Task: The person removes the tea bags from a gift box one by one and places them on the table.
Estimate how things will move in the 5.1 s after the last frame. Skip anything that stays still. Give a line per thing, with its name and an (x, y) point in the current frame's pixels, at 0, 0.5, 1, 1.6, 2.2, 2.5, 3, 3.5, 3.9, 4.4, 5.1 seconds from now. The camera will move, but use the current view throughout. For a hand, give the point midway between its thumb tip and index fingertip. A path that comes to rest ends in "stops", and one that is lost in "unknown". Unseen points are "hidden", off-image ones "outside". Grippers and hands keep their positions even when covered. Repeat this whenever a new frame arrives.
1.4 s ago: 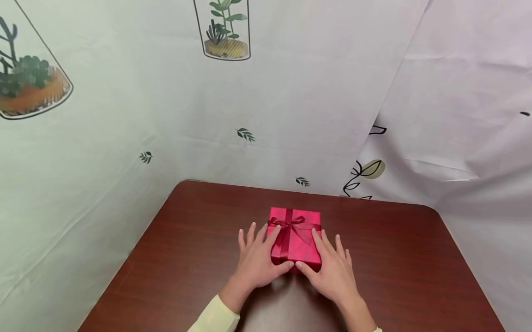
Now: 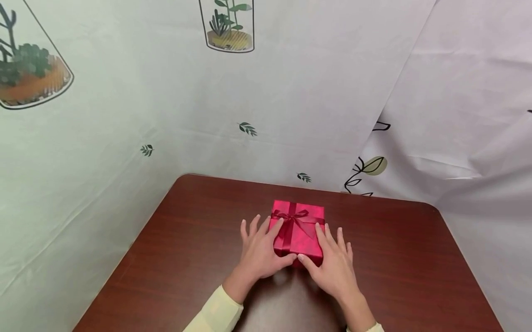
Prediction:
red gift box lid with ribbon bow: (298, 228) (299, 227) (299, 225) (298, 223) (287, 219) (280, 218) (270, 216) (262, 215) (256, 217) (247, 218) (239, 220)
left hand: (285, 240) (286, 239) (286, 237) (284, 235) (272, 231) (267, 229) unknown

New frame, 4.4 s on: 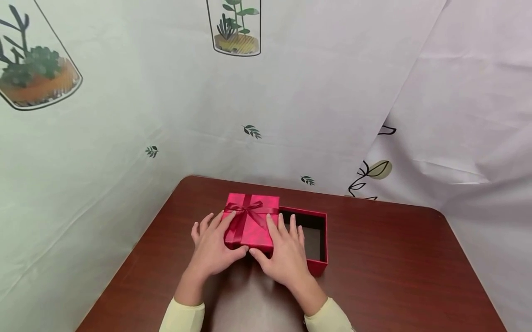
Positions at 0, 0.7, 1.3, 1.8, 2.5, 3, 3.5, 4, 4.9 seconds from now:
red gift box lid with ribbon bow: (252, 220) (243, 223) (237, 226) (230, 228) (223, 229) (220, 231) (219, 233) stops
left hand: (235, 233) (227, 235) (220, 238) (214, 239) (206, 240) (202, 242) (201, 244) (202, 245) (204, 248)
right hand: (255, 235) (247, 237) (239, 240) (233, 242) (225, 243) (222, 245) (221, 249) unknown

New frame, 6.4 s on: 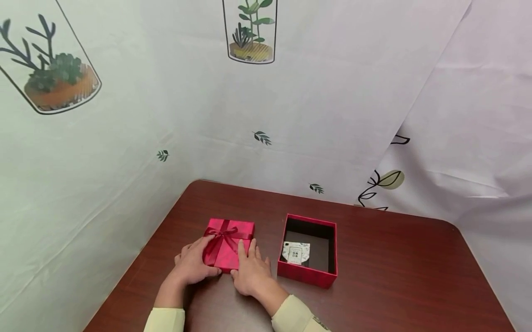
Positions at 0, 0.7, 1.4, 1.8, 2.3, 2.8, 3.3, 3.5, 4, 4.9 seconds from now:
left hand: (211, 257) (210, 256) (213, 253) (213, 251) (215, 248) (222, 248) (231, 247) (235, 246) (248, 244) (267, 244)
right hand: (230, 260) (229, 257) (227, 253) (227, 249) (233, 245) (241, 243) unknown

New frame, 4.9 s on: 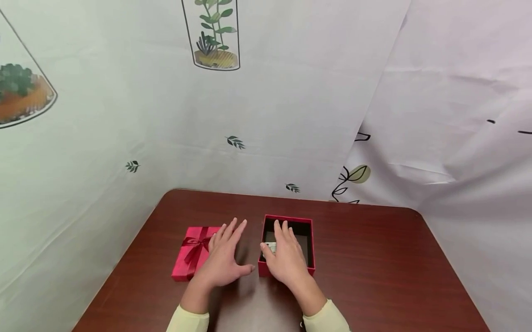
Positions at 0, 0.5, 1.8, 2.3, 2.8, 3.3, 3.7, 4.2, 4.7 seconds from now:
left hand: (245, 247) (252, 246) (266, 247) (269, 246) stops
right hand: (265, 236) (270, 237) (273, 246) stops

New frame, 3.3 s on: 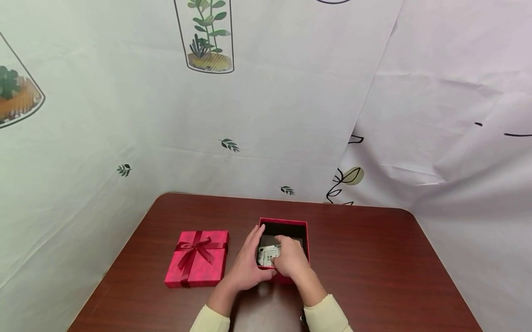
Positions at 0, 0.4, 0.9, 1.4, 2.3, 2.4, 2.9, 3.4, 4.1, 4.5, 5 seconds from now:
white and dark green tea bag packet: (269, 256) (270, 256) (268, 255) (269, 254) (268, 254) (269, 254) (273, 248) (279, 242) (288, 239) (292, 239) (295, 239)
right hand: (269, 251) (270, 250) (269, 252) (272, 250) (270, 252) (270, 252) (275, 245) (283, 238) (291, 236) (296, 236) (300, 236)

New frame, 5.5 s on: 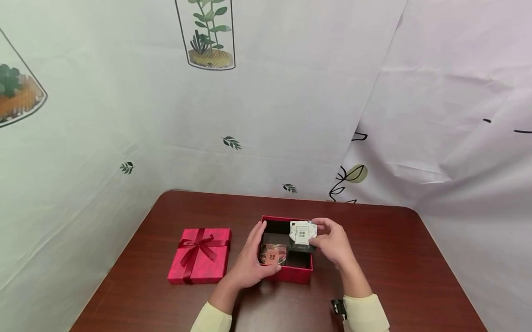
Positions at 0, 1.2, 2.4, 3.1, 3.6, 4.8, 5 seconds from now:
white and dark green tea bag packet: (303, 236) (322, 234) (331, 239) (330, 241) (331, 243) (326, 243) (326, 243)
right hand: (309, 233) (330, 231) (338, 237) (338, 240) (341, 240) (331, 224) (326, 224)

